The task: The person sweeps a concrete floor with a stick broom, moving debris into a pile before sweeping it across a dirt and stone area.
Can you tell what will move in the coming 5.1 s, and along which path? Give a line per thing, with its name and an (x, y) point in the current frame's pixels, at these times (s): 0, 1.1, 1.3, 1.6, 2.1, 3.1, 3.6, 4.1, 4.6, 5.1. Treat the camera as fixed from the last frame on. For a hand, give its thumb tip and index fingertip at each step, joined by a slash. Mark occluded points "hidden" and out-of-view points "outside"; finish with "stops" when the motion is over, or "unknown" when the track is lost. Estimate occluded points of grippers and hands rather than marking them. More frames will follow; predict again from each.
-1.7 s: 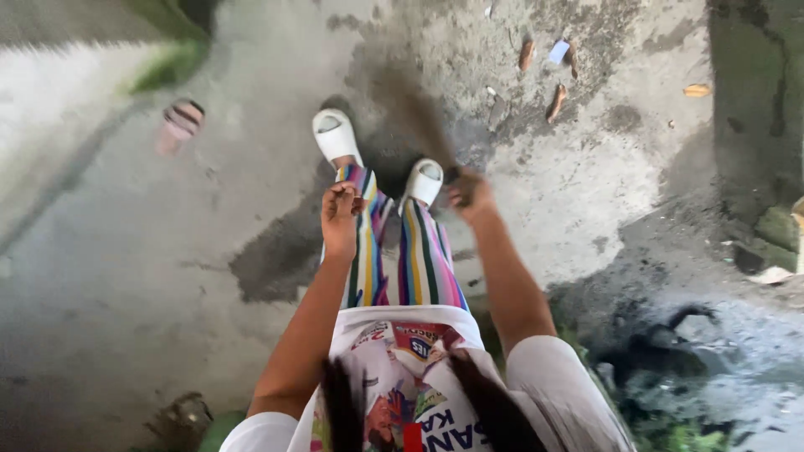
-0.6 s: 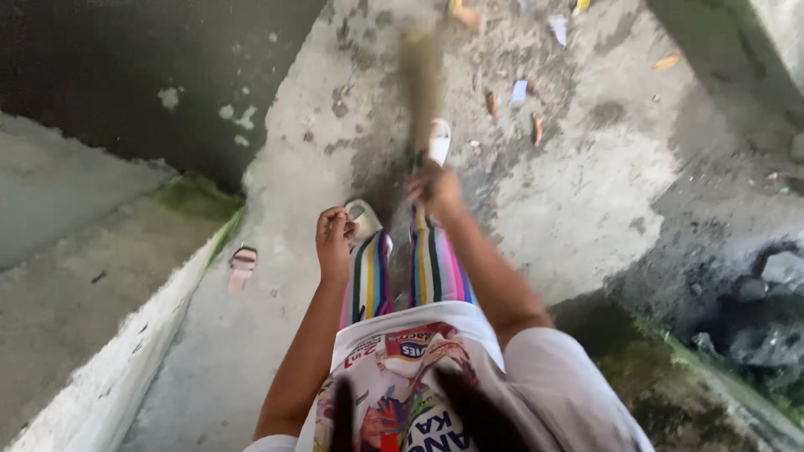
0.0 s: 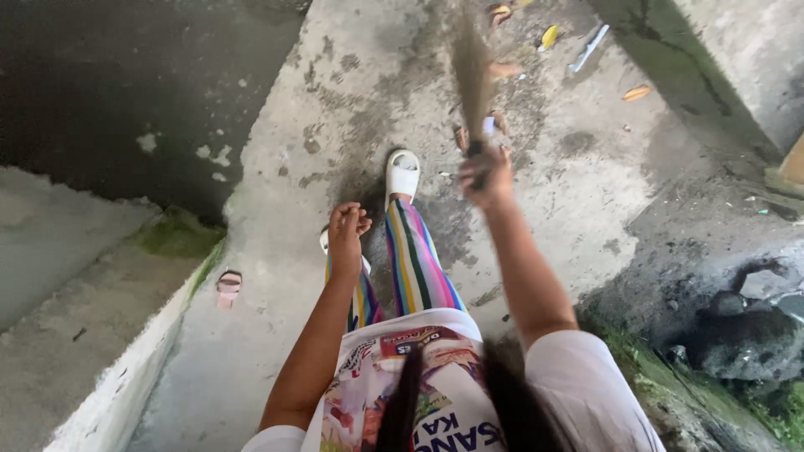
stick broom: (472, 94) (367, 52) outside outside outside hidden hidden hidden outside outside
dry leaves and paper litter: (528, 69) (580, 61) stops
left hand: (353, 210)/(356, 207) (306, 115)/(309, 112) (248, 68)/(254, 62) outside outside outside unknown
right hand: (488, 147)/(478, 153) (408, 91)/(390, 107) (292, 39)/(269, 61) outside outside outside unknown

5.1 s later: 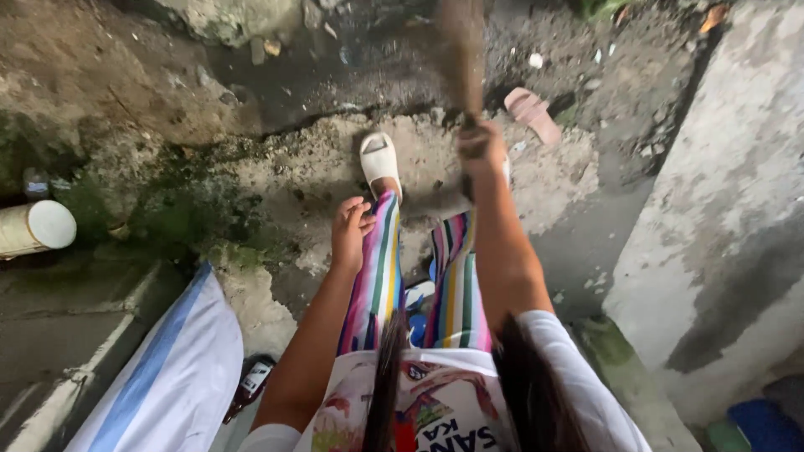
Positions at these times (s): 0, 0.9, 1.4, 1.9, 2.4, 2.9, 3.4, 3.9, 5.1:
stick broom: (466, 69) (583, 100) (443, 36) (400, 46) (398, 38) (473, 69) (539, 92) (508, 97) (687, 194)
left hand: (357, 206)/(359, 201) (404, 190)/(404, 185) (352, 158)/(356, 153) (310, 171)/(313, 166) (312, 169)/(318, 165) (311, 163)/(315, 158) (375, 165)/(379, 165) (420, 170)/(422, 169) (580, 208)/(576, 205)
right hand: (479, 119)/(471, 117) (553, 157)/(541, 156) (421, 108)/(410, 111) (382, 100)/(377, 104) (379, 91)/(371, 92) (454, 123)/(447, 121) (527, 136)/(514, 135) (517, 139)/(510, 142) (655, 214)/(643, 212)

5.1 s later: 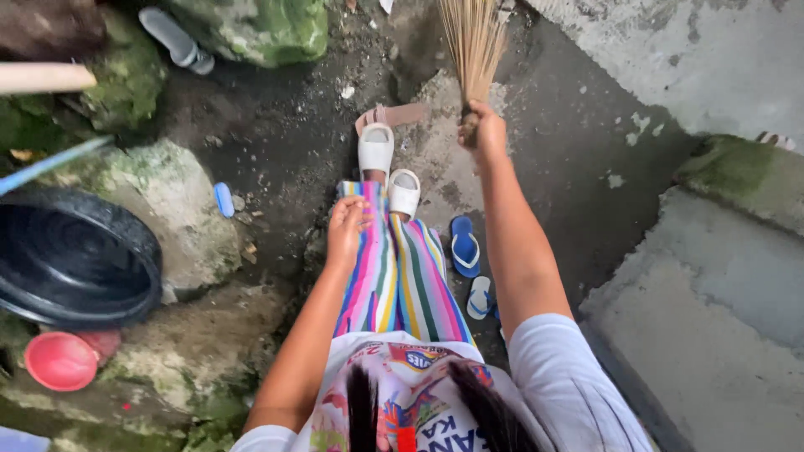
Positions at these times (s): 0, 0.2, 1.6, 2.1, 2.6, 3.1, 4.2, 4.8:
stick broom: (474, 60) (436, 48) outside outside outside outside outside outside
left hand: (359, 204)/(363, 201) (356, 181)/(360, 178) (387, 114)/(391, 111) (434, 75)/(437, 74) (437, 90)/(439, 87) (429, 89)/(431, 87) (420, 99)/(422, 95) (432, 92)/(434, 89)
right hand: (472, 103)/(466, 111) (442, 114)/(433, 122) outside outside/(478, 11) outside/(479, 10) outside outside/(468, 11) (514, 21)/(497, 35)

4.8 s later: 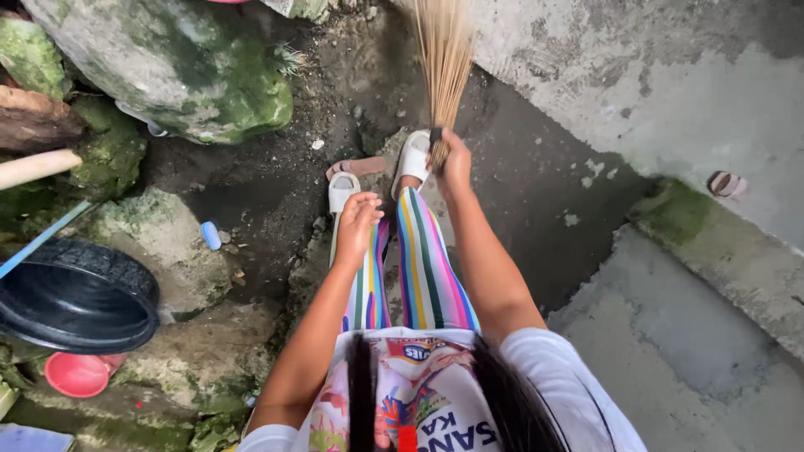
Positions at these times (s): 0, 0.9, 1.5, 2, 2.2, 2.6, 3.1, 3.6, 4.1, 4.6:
stick broom: (445, 78) (474, 121) (462, 77) (481, 21) outside outside outside outside outside outside
left hand: (369, 202)/(373, 197) (395, 198)/(398, 192) (403, 191)/(405, 186) (398, 176)/(401, 171) (399, 164)/(401, 159) (425, 88)/(429, 87) outside outside outside outside
right hand: (446, 131)/(433, 139) (458, 147)/(447, 156) (466, 126)/(447, 131) (508, 58)/(499, 58) (555, 21)/(534, 41) outside/(558, 13) outside outside outside outside

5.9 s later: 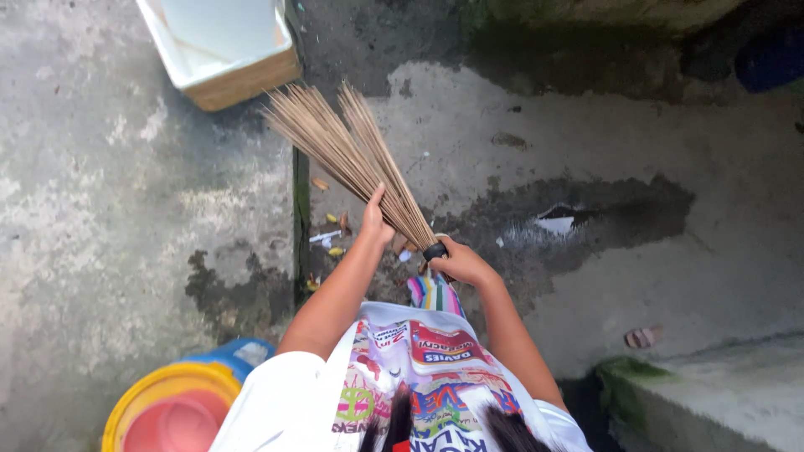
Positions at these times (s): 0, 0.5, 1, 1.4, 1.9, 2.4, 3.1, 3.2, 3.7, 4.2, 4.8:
stick broom: (362, 169) (364, 81) (393, 3) outside outside outside outside outside (361, 61) (356, 122) (370, 152)
dry leaves and paper litter: (333, 239) (333, 239) (333, 239) (333, 239) (333, 239) (333, 239) (333, 239) (333, 239) (333, 239) (333, 239) (379, 224)
left hand: (382, 185)/(396, 186) (420, 115)/(422, 108) (443, 39)/(450, 34) outside outside outside (422, 74)/(423, 79) (430, 90)/(431, 94) (421, 113)/(422, 114) (424, 140)/(424, 141) (423, 157)/(424, 158)
right hand: (431, 261)/(432, 244) (454, 122)/(458, 112) (475, 43)/(473, 36) outside outside outside outside outside/(385, 6) (395, 43)/(399, 53) (377, 123)/(386, 128) (389, 147)/(402, 155)

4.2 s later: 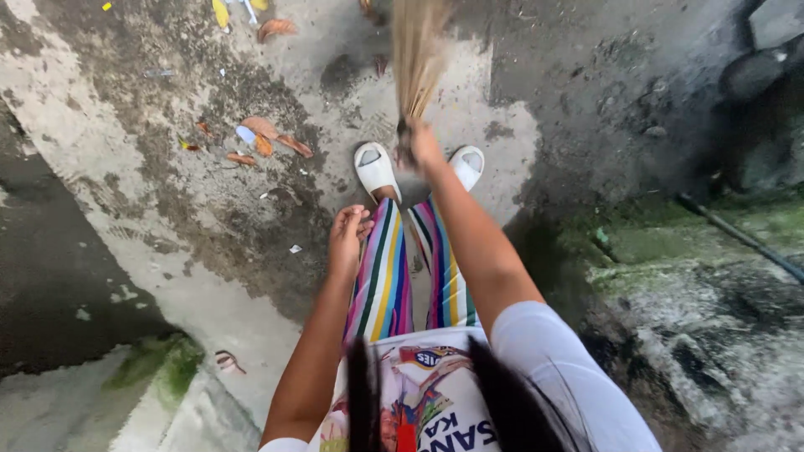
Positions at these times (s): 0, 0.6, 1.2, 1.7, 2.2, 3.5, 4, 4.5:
stick broom: (415, 75) (357, 103) (322, 45) (284, 208) (268, 169) (320, 316) (249, 257) (192, 186)
dry leaves and paper litter: (251, 94) (236, 120) (207, 142) (208, 159) (263, 87) outside stops
left hand: (355, 212)/(360, 209) (331, 208)/(335, 206) (312, 218)/(319, 214) (304, 283)/(307, 281) (366, 299)/(367, 297) (325, 360)/(326, 358) (316, 355)/(316, 352) (275, 349)/(281, 346)
right hand: (409, 117)/(403, 132) (366, 140)/(353, 162) (330, 70)/(325, 91) (342, 226)/(356, 249) (289, 126)/(295, 131) (343, 298)/(350, 299) (303, 277)/(311, 273) (216, 164)/(225, 168)

